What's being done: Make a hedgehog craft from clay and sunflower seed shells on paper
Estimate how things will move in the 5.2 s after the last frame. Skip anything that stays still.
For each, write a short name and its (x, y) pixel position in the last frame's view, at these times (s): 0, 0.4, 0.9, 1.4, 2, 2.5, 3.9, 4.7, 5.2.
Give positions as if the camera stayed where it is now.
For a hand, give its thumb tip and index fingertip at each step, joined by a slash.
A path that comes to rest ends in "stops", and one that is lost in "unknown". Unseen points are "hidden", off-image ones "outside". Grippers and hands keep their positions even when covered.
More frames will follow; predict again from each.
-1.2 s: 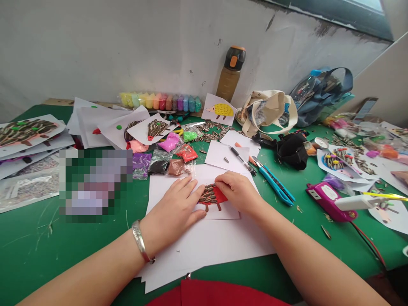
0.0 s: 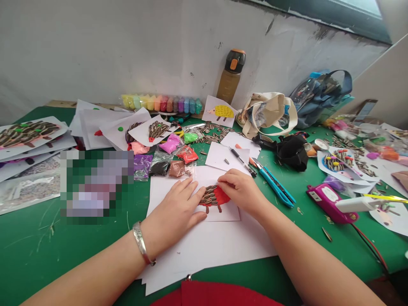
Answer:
sunflower seed shell: (227, 162) (227, 162) (223, 165) (217, 189) (216, 189) (216, 190) hidden hidden hidden
sunflower seed shell: (203, 153) (203, 153) (203, 153) (203, 153) (203, 153) (203, 153) (202, 154) (217, 194) (216, 193)
right hand: (222, 183)/(217, 186) (234, 160)/(228, 164) (226, 166)/(217, 165) (225, 188)/(217, 190) (221, 187)/(217, 192) (222, 187)/(218, 190) (208, 156)/(203, 160) (222, 193)/(217, 194) (220, 194)/(216, 200)

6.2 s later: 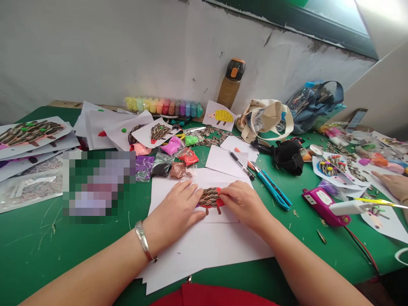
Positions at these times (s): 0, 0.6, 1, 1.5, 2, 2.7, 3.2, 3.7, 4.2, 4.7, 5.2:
sunflower seed shell: hidden hidden (204, 144) (223, 201) (220, 199) (217, 200) (220, 201) (220, 201) hidden hidden hidden
right hand: (222, 194)/(219, 198) (209, 145)/(207, 149) (211, 147)/(206, 148) (229, 202)/(220, 200) (228, 201)/(219, 199) (223, 201)/(214, 202) (225, 201)/(221, 206) (226, 200)/(221, 203) (227, 190)/(223, 194) (194, 152)/(192, 157) (204, 152)/(201, 150)

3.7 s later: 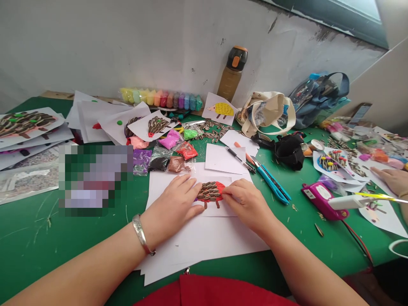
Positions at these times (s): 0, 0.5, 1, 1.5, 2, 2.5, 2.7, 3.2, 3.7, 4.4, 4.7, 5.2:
white card with red clay hedgehog: (210, 191) (210, 191) (210, 191) (210, 191) (210, 191) (210, 191) (210, 191) (210, 191) (210, 191) (210, 191) (208, 192) (201, 190)
sunflower seed shell: hidden hidden hidden (201, 142) (223, 198) (219, 197) (219, 197) (221, 197) (219, 198) (217, 198) hidden hidden
left hand: (203, 206)/(202, 188) (203, 207)/(202, 189) (203, 206)/(201, 192) (204, 206)/(202, 191) (205, 206)/(205, 190) (206, 205)/(206, 190) (205, 206)/(205, 190) (205, 206)/(206, 188) (208, 215)/(213, 194) (208, 216)/(212, 194) (204, 210)/(209, 188) (194, 199)/(194, 191)
right hand: (225, 194)/(220, 196) (226, 184)/(222, 188) (193, 145)/(190, 151) (203, 145)/(199, 143) (229, 198)/(221, 197) (226, 199)/(219, 202) (224, 198)/(218, 202) (227, 197)/(222, 199) (224, 199)/(219, 201) (222, 199)/(218, 203) (234, 188)/(229, 181) (224, 175)/(213, 172)

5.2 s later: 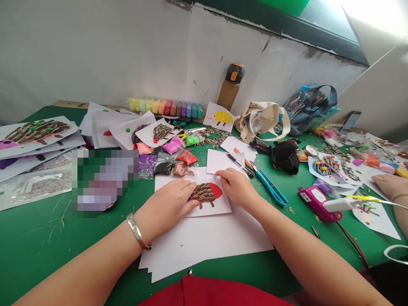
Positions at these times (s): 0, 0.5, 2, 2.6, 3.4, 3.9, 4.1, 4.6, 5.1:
left hand: (197, 201)/(197, 193) (189, 187)/(192, 186) (202, 198)/(200, 193) (202, 197)/(201, 192) (202, 200)/(202, 193) stops
right hand: (225, 178)/(215, 176) (211, 155)/(204, 156) (218, 179)/(217, 182) (219, 183)/(213, 184) (218, 182)/(211, 183) (214, 183)/(209, 184) (218, 182)/(213, 185) (216, 183)/(213, 187) (222, 165)/(217, 171)

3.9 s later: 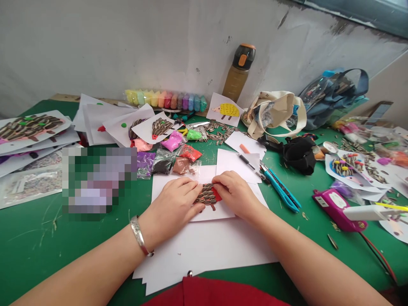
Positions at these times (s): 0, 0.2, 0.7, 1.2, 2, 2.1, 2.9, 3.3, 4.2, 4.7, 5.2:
right hand: (217, 184)/(212, 185) (221, 184)/(216, 186) (219, 184)/(216, 189) (226, 165)/(221, 171) (215, 146)/(211, 148) (213, 144)/(209, 146) (223, 189)/(217, 192) (222, 186)/(216, 189) (220, 187)/(214, 188) (219, 187)/(216, 193) (219, 185)/(211, 188)

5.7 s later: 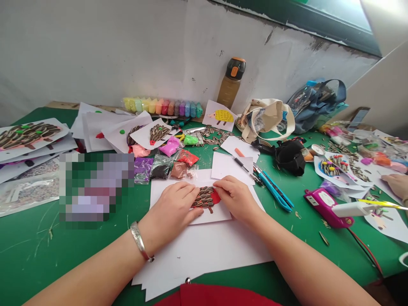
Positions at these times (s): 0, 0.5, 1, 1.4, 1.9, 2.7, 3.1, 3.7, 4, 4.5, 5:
sunflower seed shell: hidden hidden (208, 146) (214, 192) (213, 193) (212, 194) (214, 193) hidden hidden hidden hidden
sunflower seed shell: hidden hidden hidden hidden hidden hidden hidden hidden hidden (202, 149) (208, 191)
right hand: (218, 188)/(210, 190) (223, 152)/(218, 156) (217, 153)/(209, 152) (221, 193)/(217, 196) (219, 192)/(215, 194) (218, 194)/(214, 197) (219, 194)/(215, 199) (222, 166)/(216, 171) (213, 142)/(208, 144) (206, 150)/(205, 153) (215, 188)/(207, 186)

